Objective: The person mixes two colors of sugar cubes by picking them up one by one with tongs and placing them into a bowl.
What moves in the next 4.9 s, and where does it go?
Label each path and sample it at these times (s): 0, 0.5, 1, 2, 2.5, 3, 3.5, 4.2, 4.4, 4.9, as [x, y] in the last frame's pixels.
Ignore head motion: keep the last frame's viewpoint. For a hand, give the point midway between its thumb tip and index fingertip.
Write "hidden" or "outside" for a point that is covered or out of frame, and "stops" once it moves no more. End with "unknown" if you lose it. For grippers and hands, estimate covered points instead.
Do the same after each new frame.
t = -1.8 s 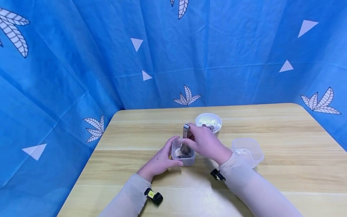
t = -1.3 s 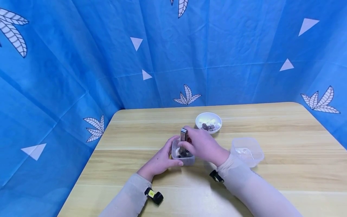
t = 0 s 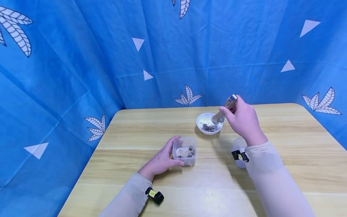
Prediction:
metal tongs: [224, 110] [211, 116] [190, 135] [185, 140] [192, 131] [224, 109] [223, 113] [219, 112] [207, 123] [186, 139]
right hand: [223, 108] [208, 114] [187, 133] [181, 140] [188, 131] [221, 107] [220, 111] [214, 111] [205, 118] [182, 140]

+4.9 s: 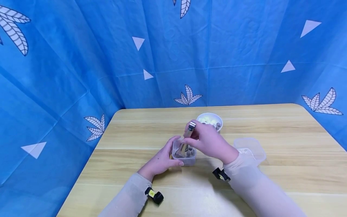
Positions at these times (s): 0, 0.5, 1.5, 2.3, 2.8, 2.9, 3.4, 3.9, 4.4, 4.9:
metal tongs: [187, 137] [188, 136] [226, 108] [203, 125] [184, 142] [183, 143] [194, 131] [223, 110] [228, 107] [206, 123]
brown sugar cube: [179, 155] [179, 155] [179, 155] [179, 155] [179, 153] [180, 154] [185, 146] [208, 122] hidden hidden
right hand: [182, 138] [183, 136] [225, 105] [199, 122] [179, 143] [179, 143] [189, 131] [220, 107] [226, 103] [203, 120]

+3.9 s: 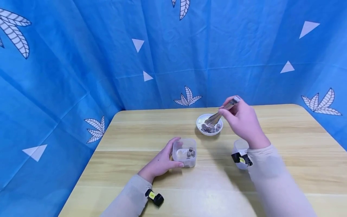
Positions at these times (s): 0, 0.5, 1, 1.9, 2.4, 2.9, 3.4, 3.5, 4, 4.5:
metal tongs: [222, 111] [228, 108] [206, 124] [188, 140] [187, 142] [197, 128] [223, 110] [224, 110] [225, 111] [206, 121]
brown sugar cube: [189, 154] [189, 154] [189, 154] [188, 155] [188, 155] [188, 142] [211, 123] [213, 125] hidden hidden
right hand: [219, 108] [226, 105] [203, 121] [184, 140] [183, 142] [193, 126] [221, 107] [223, 107] [223, 107] [204, 118]

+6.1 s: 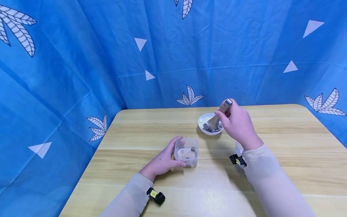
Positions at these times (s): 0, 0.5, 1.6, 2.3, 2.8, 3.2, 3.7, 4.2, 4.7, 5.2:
metal tongs: [220, 113] [217, 115] [190, 140] [195, 135] [220, 113] [221, 112] [196, 133] [188, 142] [199, 128] [222, 112]
brown sugar cube: [193, 149] [193, 149] [191, 151] [190, 149] [211, 126] hidden hidden hidden hidden hidden
right hand: [217, 110] [214, 112] [186, 141] [190, 133] [216, 110] [218, 109] [192, 131] [184, 142] [195, 126] [220, 108]

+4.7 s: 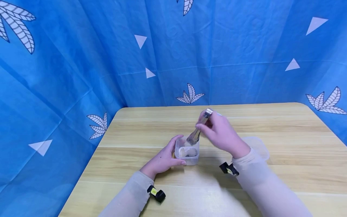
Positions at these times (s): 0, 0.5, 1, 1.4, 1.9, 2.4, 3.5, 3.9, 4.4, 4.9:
metal tongs: [200, 126] [223, 110] [221, 111] [197, 131] [187, 140] [188, 140] [221, 112] [214, 115] [191, 140] [190, 141]
right hand: [196, 124] [221, 106] [218, 108] [192, 129] [183, 141] [183, 141] [219, 108] [210, 113] [187, 139] [186, 141]

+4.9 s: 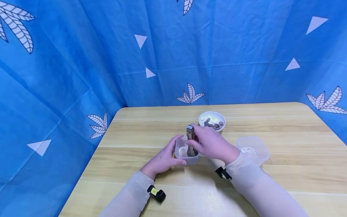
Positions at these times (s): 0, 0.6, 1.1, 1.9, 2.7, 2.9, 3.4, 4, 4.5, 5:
metal tongs: [190, 140] [209, 119] [224, 109] [223, 110] [198, 128] [192, 133] [186, 138] [190, 137] [190, 136] [211, 117]
right hand: [186, 141] [207, 115] [223, 105] [221, 105] [195, 125] [189, 131] [183, 138] [186, 135] [186, 136] [209, 113]

